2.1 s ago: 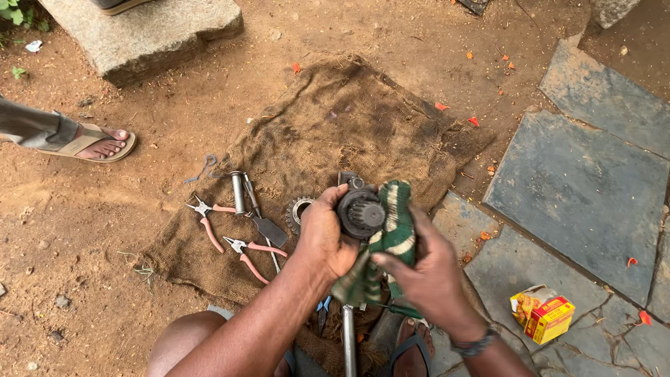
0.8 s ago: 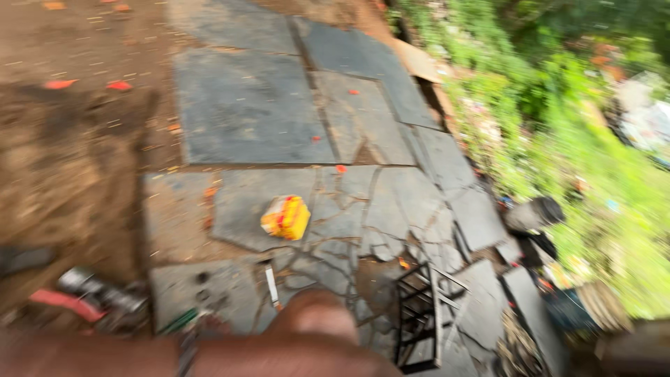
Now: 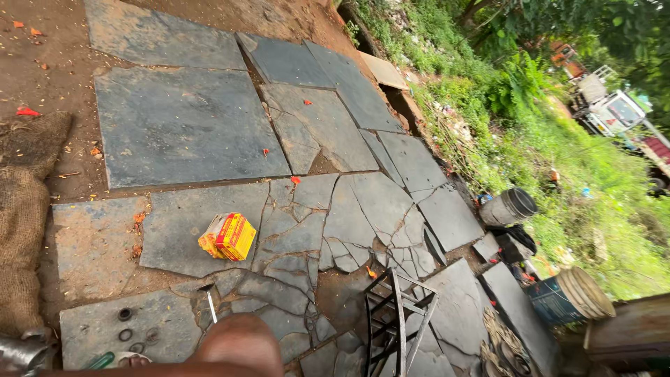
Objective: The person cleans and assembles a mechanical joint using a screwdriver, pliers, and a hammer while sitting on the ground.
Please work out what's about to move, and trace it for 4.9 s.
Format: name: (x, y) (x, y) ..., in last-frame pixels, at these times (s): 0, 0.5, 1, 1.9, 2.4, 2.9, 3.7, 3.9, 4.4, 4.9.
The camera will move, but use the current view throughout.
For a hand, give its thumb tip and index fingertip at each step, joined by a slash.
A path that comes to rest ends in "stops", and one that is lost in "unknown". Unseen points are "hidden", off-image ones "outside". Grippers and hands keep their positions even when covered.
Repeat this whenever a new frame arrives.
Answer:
green-handled screwdriver: (97, 363) (97, 363) (97, 363) (97, 363) outside outside outside outside outside outside
left hand: (290, 200)/(265, 195) outside outside outside outside outside outside outside outside outside
right hand: (116, 268)/(117, 225) outside outside (182, 324)/(181, 320) (61, 353)/(82, 328) outside outside outside outside outside

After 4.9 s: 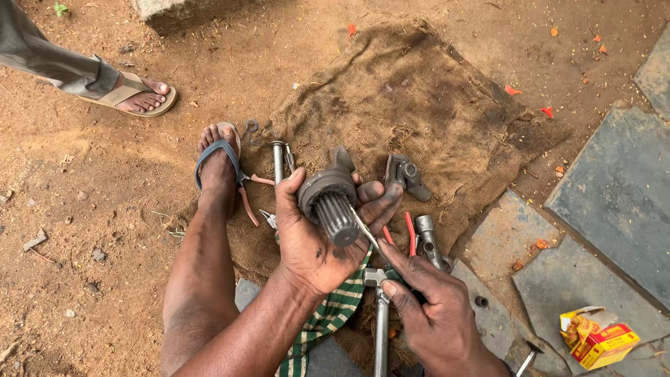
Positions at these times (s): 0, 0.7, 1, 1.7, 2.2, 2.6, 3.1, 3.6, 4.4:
splined metal yoke shaft: (330, 199) (322, 196) (327, 197) (329, 198) (339, 206) (332, 205) (343, 212) (341, 211) (351, 222)
green-handled screwdriver: (389, 268) (385, 269) (391, 252) (396, 260) (406, 233) (409, 245) (409, 245) (436, 254) (426, 235)
left hand: (295, 171)/(355, 168) (286, 168)/(352, 176) (290, 168)/(351, 169) (292, 172)/(357, 185) (304, 172)/(365, 177) (293, 171)/(366, 192) (308, 179)/(376, 203) (309, 175)/(378, 180) (324, 174)/(383, 202)
right hand: (388, 286)/(387, 246) (384, 282)/(384, 237) (395, 281)/(391, 244) (394, 277)/(392, 239) (435, 264)/(409, 231) (417, 274)/(408, 233) (421, 272)/(408, 230) (438, 276)/(426, 231) (455, 261)/(426, 232)

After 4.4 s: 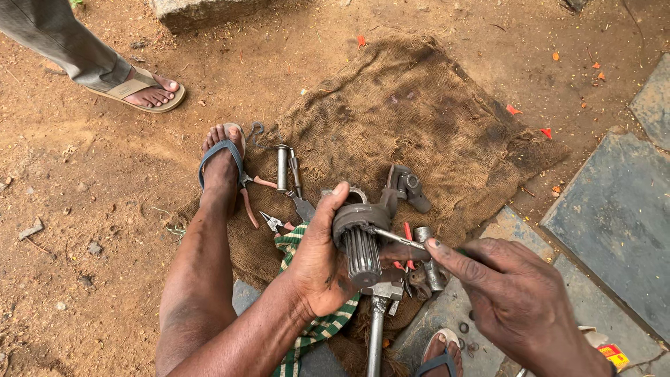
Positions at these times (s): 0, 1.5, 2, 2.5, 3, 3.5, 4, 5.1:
splined metal yoke shaft: (360, 230) (365, 227) (369, 233) (366, 231) (375, 238) (374, 233) (377, 226) (325, 197)
green-handled screwdriver: (433, 249) (442, 258) (440, 259) (442, 263) (439, 269) (442, 257) (455, 261) (447, 267)
left hand: (337, 182)/(392, 213) (340, 186)/(391, 214) (342, 185)/(396, 220) (345, 186)/(398, 218) (357, 191)/(404, 229) (366, 192)/(393, 223) (367, 188)/(387, 212) (296, 164)/(334, 180)
right hand: (461, 276)/(434, 246) (455, 281)/(437, 240) (460, 283)/(437, 248) (448, 288)/(433, 248) (451, 288)/(432, 249) (465, 283)/(440, 247) (472, 278)/(443, 244) (448, 273)/(442, 257)

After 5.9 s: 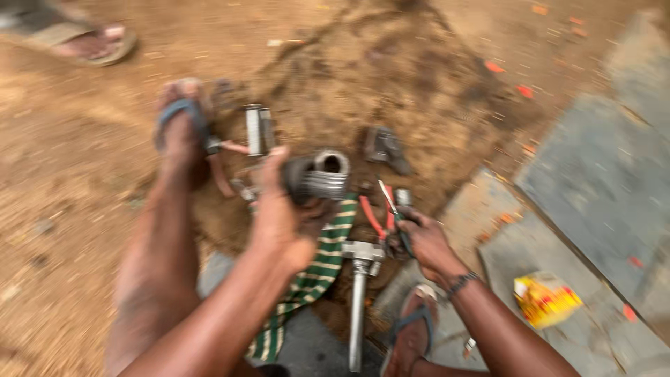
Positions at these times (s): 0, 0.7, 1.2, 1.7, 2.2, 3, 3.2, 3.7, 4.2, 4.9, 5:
splined metal yoke shaft: (308, 181) (288, 186) (301, 179) (294, 183) (296, 184) (296, 184) (296, 186) (310, 193) (289, 167) (247, 119) (254, 114)
green-handled screwdriver: (399, 219) (495, 180) (478, 193) (487, 192) (473, 200) (487, 190) (488, 189) (463, 107) outside (390, 152) (382, 160)
left hand: (278, 153)/(308, 170) (272, 157)/(298, 169) (293, 148)/(320, 162) (281, 152)/(300, 165) (282, 151)/(300, 161) (282, 152)/(298, 163) (282, 155)/(297, 164) (293, 167)/(312, 183) (58, 239)/(68, 188) (205, 87)/(260, 101) (214, 82)/(269, 93)
right hand: (405, 223)/(399, 213) (489, 180)/(493, 171) (471, 200)/(480, 187) (480, 193)/(488, 186) (468, 204)/(477, 195) (483, 194)/(489, 187) (485, 192)/(490, 185) (472, 127)/(469, 105) outside (396, 168)/(397, 135) (390, 176)/(392, 145)

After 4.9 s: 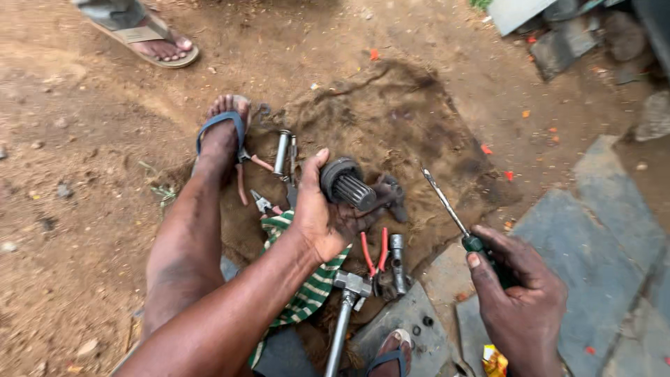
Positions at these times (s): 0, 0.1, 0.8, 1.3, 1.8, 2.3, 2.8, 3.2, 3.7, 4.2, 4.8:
splined metal yoke shaft: (344, 183) (354, 182) (366, 182) (367, 184) (369, 188) (377, 189) (375, 195) (377, 194) stops
green-handled screwdriver: (471, 242) (461, 247) (433, 257) (405, 262) (408, 258) (421, 264) (428, 257) (419, 261) (398, 268) (389, 267) (383, 271)
left hand: (320, 151)/(358, 171) (330, 150)/(372, 168) (339, 153)/(392, 176) (339, 154)/(388, 174) (347, 158)/(387, 168) (356, 161)/(398, 171) (354, 164)/(397, 191) (351, 160)/(404, 193) (357, 164)/(413, 190) (352, 162)/(418, 188) (353, 168)/(414, 184)
right hand: (474, 256)/(480, 230) (465, 262)/(474, 237) (434, 274)/(439, 245) (408, 276)/(410, 251) (410, 274)/(409, 251) (422, 279)/(422, 253) (428, 271)/(429, 248) (422, 275)/(423, 250) (396, 281)/(396, 255) (391, 281)/(386, 253) (382, 285)/(381, 256)

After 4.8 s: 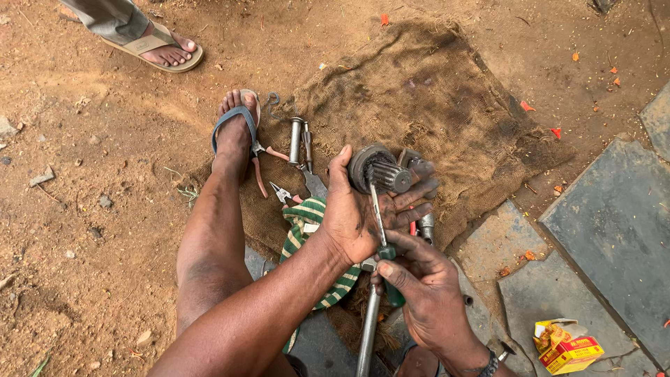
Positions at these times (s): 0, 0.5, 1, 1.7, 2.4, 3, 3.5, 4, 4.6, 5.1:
splined metal yoke shaft: (377, 171) (354, 163) (361, 163) (324, 144) (324, 151) (326, 155) (329, 154) (327, 155) (338, 139) (352, 161)
green-handled screwdriver: (386, 251) (460, 255) (487, 267) (393, 216) (389, 225) (387, 217) (397, 215) (373, 230) (413, 209) (434, 194)
left hand: (342, 145)/(413, 155) (323, 140)/(377, 153) (329, 136)/(387, 157) (287, 123)/(346, 136) (288, 129)/(342, 143) (294, 135)/(346, 146) (295, 131)/(350, 144) (295, 131)/(351, 147) (302, 116)/(359, 123) (331, 128)/(363, 141)
right hand: (385, 266)/(383, 236) (462, 267)/(457, 244) (487, 277)/(485, 257) (399, 224)/(390, 205) (389, 222)/(387, 214) (389, 225)/(388, 211) (395, 226)/(401, 209) (371, 241)/(372, 219) (416, 228)/(416, 202) (431, 207)/(429, 177)

